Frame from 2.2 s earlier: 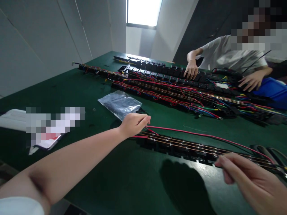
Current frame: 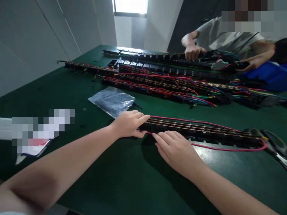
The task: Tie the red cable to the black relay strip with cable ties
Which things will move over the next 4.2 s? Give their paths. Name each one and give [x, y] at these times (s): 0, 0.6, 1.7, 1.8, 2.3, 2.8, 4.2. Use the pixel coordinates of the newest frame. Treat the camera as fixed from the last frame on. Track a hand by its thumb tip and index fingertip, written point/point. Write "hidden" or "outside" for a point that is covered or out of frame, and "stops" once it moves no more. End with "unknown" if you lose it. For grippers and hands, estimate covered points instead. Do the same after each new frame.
black relay strip with copper rails: [197, 131] [201, 135] [207, 135] [204, 134] [209, 132] [207, 133] [219, 146]
red cable with ring terminal: [220, 149] [231, 155] [241, 159] [240, 158] [240, 151] [236, 150] [253, 167]
left hand: [144, 129]/[149, 117] [148, 128]/[149, 120] [150, 132]/[150, 122] [150, 133]/[149, 123] [152, 136]/[148, 121] [150, 127]/[145, 119] [156, 139]/[149, 132]
right hand: [158, 144]/[153, 136] [154, 156]/[154, 157] [154, 131]/[153, 123] [149, 131]/[152, 120] [150, 132]/[157, 126] [155, 131]/[160, 125] [158, 143]/[159, 130]

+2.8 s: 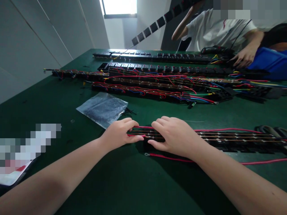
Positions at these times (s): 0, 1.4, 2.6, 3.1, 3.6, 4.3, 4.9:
black relay strip with copper rails: [209, 141] [225, 156] [253, 168] [255, 175] [263, 175] [256, 172] [256, 170]
red cable with ring terminal: [247, 163] [271, 185] outside outside outside outside outside
black cable tie: hidden hidden hidden hidden hidden [141, 126] [148, 130]
left hand: [143, 136]/[138, 127] [151, 151]/[144, 141] [163, 155]/[154, 148] [163, 156]/[152, 149] [125, 118]/[133, 108] [139, 126]/[140, 125] [157, 129]/[155, 130]
right hand: [149, 140]/[155, 132] [153, 155]/[154, 139] [161, 159]/[161, 144] [165, 161]/[161, 147] [162, 161]/[160, 148] [161, 160]/[159, 145] [161, 160]/[159, 146]

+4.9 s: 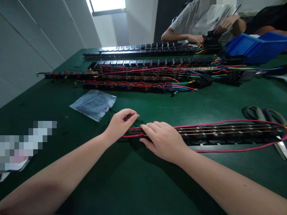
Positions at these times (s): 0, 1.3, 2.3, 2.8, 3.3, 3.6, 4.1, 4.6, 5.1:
black relay strip with copper rails: [209, 134] [190, 133] [185, 132] [186, 132] [184, 132] stops
red cable with ring terminal: [233, 151] [205, 145] [199, 144] [200, 145] [197, 144] [198, 144] [199, 145] [198, 145] [197, 145]
black cable tie: [131, 116] [136, 120] [138, 127] [142, 135] [142, 137] [141, 136] [138, 130] stops
left hand: [138, 114]/[138, 116] [138, 117]/[135, 114] [140, 123]/[139, 118] [135, 118]/[134, 127] [136, 118]/[136, 127] [136, 118]/[137, 126] [136, 119]/[136, 127] [136, 121]/[137, 129] [138, 117]/[137, 123]
right hand: [142, 138]/[141, 128] [144, 135]/[142, 130] [144, 138]/[141, 137] [145, 140]/[142, 140] [146, 142]/[142, 143] [145, 140]/[142, 141] [143, 137]/[141, 137] [143, 137]/[140, 135] [143, 135]/[139, 135]

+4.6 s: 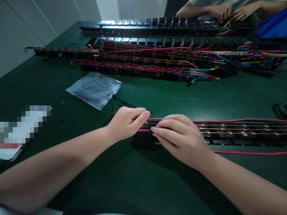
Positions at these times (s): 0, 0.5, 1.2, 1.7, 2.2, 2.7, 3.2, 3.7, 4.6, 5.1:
black relay strip with copper rails: [221, 134] [220, 134] [218, 134] [218, 134] [218, 133] [216, 134] stops
red cable with ring terminal: [246, 153] [245, 154] [242, 153] [241, 153] [241, 153] [239, 153] [238, 152] stops
black cable tie: [149, 124] [149, 122] [150, 118] [146, 118] [150, 123] [148, 123] [150, 124] [150, 123] [156, 122] [156, 124]
left hand: [149, 113]/[147, 123] [150, 108]/[149, 116] [150, 112]/[149, 106] [151, 117]/[154, 119] [153, 121]/[157, 123] [154, 121]/[157, 123] [153, 122]/[157, 123] [153, 122]/[156, 121] [152, 122]/[155, 121] [156, 126]/[153, 122]
right hand: [157, 133]/[152, 131] [157, 131]/[151, 130] [157, 131]/[152, 130] [159, 130]/[154, 128] [162, 126]/[157, 125] [161, 125]/[157, 126] [160, 125]/[158, 126] [161, 125]/[159, 125] [160, 126]/[160, 127] [159, 129]/[159, 131]

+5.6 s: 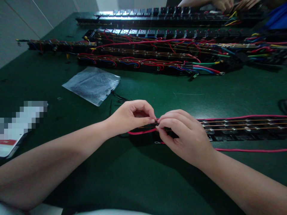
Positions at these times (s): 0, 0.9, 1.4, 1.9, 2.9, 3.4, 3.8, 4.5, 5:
black relay strip with copper rails: [218, 130] [217, 130] [217, 130] [217, 130] [217, 130] [223, 131] [231, 133] [235, 133] [224, 132]
red cable with ring terminal: [242, 150] [241, 150] [241, 150] [241, 151] [240, 150] [251, 154] [264, 159] [273, 160] [255, 157]
black cable tie: [156, 121] [156, 121] [155, 121] [157, 122] [159, 120] [153, 122] [153, 120] [150, 121] [149, 118]
left hand: [156, 122]/[153, 119] [155, 122]/[153, 119] [155, 122]/[153, 119] [156, 123]/[159, 120] [153, 121]/[156, 120] [149, 125]/[154, 122] [148, 128]/[155, 122] [144, 124]/[153, 119] [146, 123]/[153, 119]
right hand: [159, 126]/[159, 129] [160, 125]/[160, 128] [161, 124]/[156, 124] [160, 123]/[158, 125] [163, 124]/[162, 123] [155, 130]/[156, 122] [155, 130]/[156, 122] [154, 129]/[159, 111] [152, 128]/[165, 120]

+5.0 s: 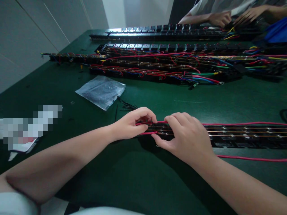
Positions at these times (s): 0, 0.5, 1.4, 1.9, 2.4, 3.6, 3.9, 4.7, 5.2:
black relay strip with copper rails: [217, 136] [217, 136] [215, 136] [213, 134] [213, 135] [226, 138] [218, 137] [215, 133] [214, 133]
red cable with ring terminal: [244, 159] [242, 158] [239, 156] [234, 153] [235, 154] [256, 159] [243, 155] [239, 151] [237, 151]
black cable tie: [151, 122] [153, 125] [153, 117] [152, 116] [151, 114] [149, 115] [148, 115] [149, 114] [150, 113]
left hand: [148, 126]/[155, 123] [156, 137]/[160, 129] [152, 124]/[152, 118] [152, 120]/[151, 119] [151, 116]/[149, 116] [150, 115]/[147, 114] [150, 115]/[148, 114] [151, 112]/[148, 113] [153, 115]/[149, 115]
right hand: [154, 131]/[165, 125] [155, 130]/[168, 130] [152, 133]/[158, 123] [156, 132]/[155, 121] stops

